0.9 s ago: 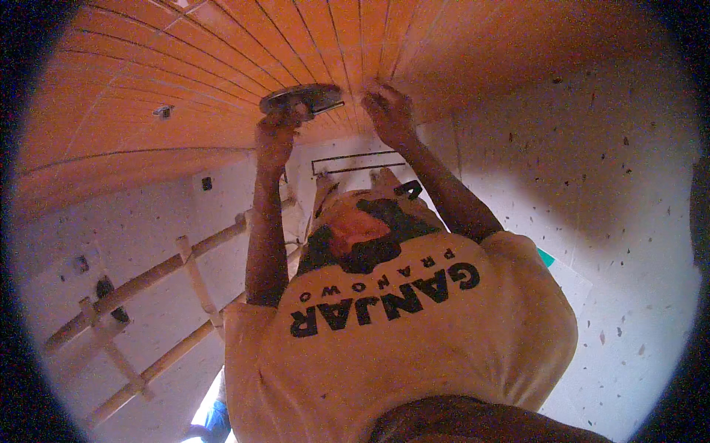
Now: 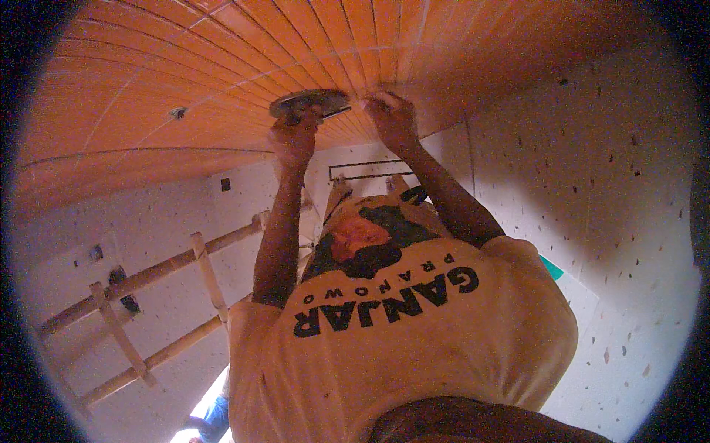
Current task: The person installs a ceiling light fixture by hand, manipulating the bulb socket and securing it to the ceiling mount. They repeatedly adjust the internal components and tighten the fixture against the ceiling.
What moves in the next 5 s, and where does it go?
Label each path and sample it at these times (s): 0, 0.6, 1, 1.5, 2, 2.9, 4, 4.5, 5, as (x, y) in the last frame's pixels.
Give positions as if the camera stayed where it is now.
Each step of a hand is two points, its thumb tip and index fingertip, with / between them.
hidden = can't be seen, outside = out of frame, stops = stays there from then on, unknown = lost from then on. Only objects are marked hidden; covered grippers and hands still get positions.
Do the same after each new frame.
right hand: (367, 104)/(368, 100) (374, 107)/(375, 104) (373, 110)/(373, 105) (372, 109)/(371, 107) (372, 112)/(374, 109) (370, 111)/(373, 106) (374, 119)/(374, 115) stops

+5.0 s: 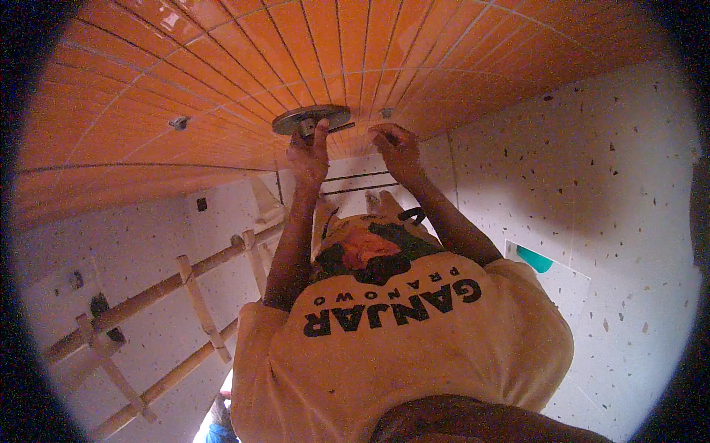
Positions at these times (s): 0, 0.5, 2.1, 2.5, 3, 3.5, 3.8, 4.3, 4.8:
left hand: (324, 124)/(314, 130) (326, 123)/(309, 130) (310, 134)/(319, 133) (312, 135)/(317, 132) (324, 132)/(314, 137) (296, 133)/(291, 135) (283, 128)/(282, 129) (309, 127)/(307, 127) (291, 129)/(301, 123)
right hand: (374, 135)/(372, 133) (374, 137)/(373, 133) (368, 131)/(366, 130) (363, 128)/(362, 123) (360, 130)/(358, 124) (360, 134)/(359, 128) (356, 136)/(353, 130) (354, 130)/(355, 124) (345, 123)/(346, 117)

